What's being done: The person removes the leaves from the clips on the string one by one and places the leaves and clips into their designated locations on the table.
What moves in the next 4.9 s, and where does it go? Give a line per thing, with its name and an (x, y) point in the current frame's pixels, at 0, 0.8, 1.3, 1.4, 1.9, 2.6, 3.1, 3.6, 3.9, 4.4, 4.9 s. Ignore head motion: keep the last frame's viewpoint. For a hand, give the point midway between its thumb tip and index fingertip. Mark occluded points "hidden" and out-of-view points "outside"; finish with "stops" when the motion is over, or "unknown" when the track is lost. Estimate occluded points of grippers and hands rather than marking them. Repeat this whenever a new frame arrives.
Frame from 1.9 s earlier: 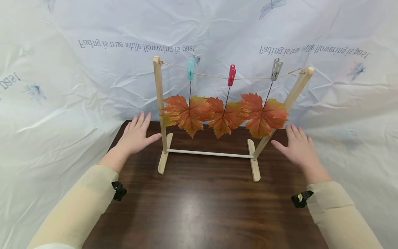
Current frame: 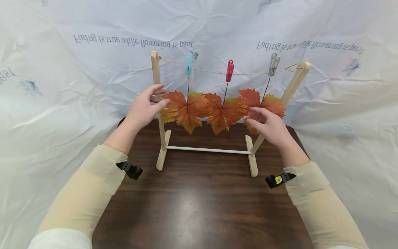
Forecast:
light blue clothespin: (188, 64) (188, 64) (188, 64) (188, 64) (188, 64) (188, 64) (189, 64) (189, 64) (189, 65) (186, 61) (185, 55)
left hand: (167, 91) (176, 78) (181, 70) (181, 68) (184, 61) (190, 53) (193, 53) (193, 53) (192, 53) (187, 47) (184, 40)
right hand: (250, 114) (231, 104) (218, 101) (215, 101) (206, 94) (195, 87) (187, 86) (187, 88) stops

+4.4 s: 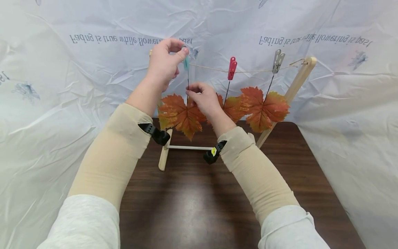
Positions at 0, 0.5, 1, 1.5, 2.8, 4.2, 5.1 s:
light blue clothespin: (186, 59) (185, 53) (180, 50) (178, 56) (178, 83) (176, 118) (174, 131)
orange maple leaf: (185, 114) (185, 116) (184, 120) (182, 126) (201, 129) (229, 140) (235, 150)
left hand: (187, 45) (184, 37) (176, 35) (175, 43) (174, 74) (172, 110) (169, 127)
right hand: (186, 89) (188, 90) (186, 94) (186, 99) (219, 104) (255, 122) (262, 138)

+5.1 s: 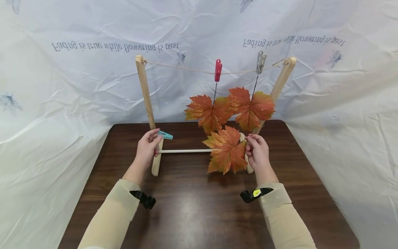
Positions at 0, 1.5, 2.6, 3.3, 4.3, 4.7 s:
light blue clothespin: (165, 136) (165, 155) (168, 163) stops
orange maple leaf: (227, 150) (227, 167) (227, 171) (228, 173) (229, 176) (229, 178)
left hand: (160, 132) (162, 153) (165, 162) (165, 164) (165, 168) (165, 169)
right hand: (252, 136) (250, 155) (250, 159) (251, 162) (250, 165) (250, 168)

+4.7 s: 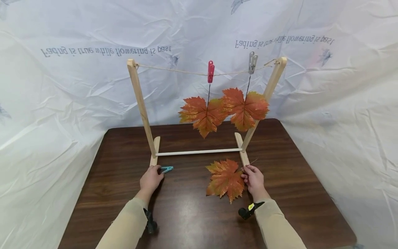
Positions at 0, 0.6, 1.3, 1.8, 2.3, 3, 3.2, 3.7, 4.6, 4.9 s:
left hand: (162, 172) (161, 172) (160, 169) (160, 163) (163, 149) (169, 132) (168, 130) (174, 117) (192, 90) (197, 78)
right hand: (247, 168) (250, 170) (253, 171) (255, 165) (250, 155) (245, 141) (247, 137) (240, 122) (223, 101) (219, 97)

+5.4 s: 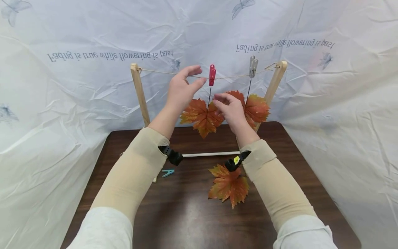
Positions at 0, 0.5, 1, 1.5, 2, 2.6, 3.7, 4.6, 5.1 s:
red clothespin: (212, 75) (212, 75) (211, 76) (212, 76) (212, 74) (210, 67) (206, 63) (214, 76) (211, 91)
orange maple leaf: (205, 117) (205, 117) (206, 119) (205, 121) (205, 123) (202, 126) (204, 126) (205, 132) (208, 137)
left hand: (205, 70) (213, 69) (214, 65) (216, 67) (216, 67) (209, 57) (203, 54) (214, 67) (212, 83)
right hand: (215, 97) (212, 96) (211, 97) (209, 97) (209, 97) (207, 99) (213, 99) (218, 106) (223, 112)

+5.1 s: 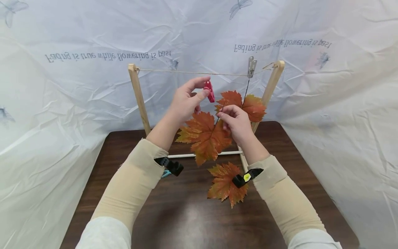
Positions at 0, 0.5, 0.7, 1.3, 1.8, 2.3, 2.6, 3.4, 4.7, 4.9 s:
red clothespin: (210, 91) (208, 106) (206, 108) (201, 117) (199, 124) (193, 131) (190, 137) (178, 151) (174, 172) (174, 174)
orange maple leaf: (206, 137) (210, 141) (211, 141) (212, 143) (214, 145) (217, 148) (219, 150) (219, 155) (223, 161) (225, 161)
left hand: (210, 83) (209, 99) (208, 101) (201, 108) (198, 121) (190, 130) (188, 135) (178, 149) (172, 171) (171, 174)
right hand: (221, 112) (228, 116) (229, 117) (231, 120) (233, 124) (239, 129) (241, 132) (243, 141) (246, 148) (247, 149)

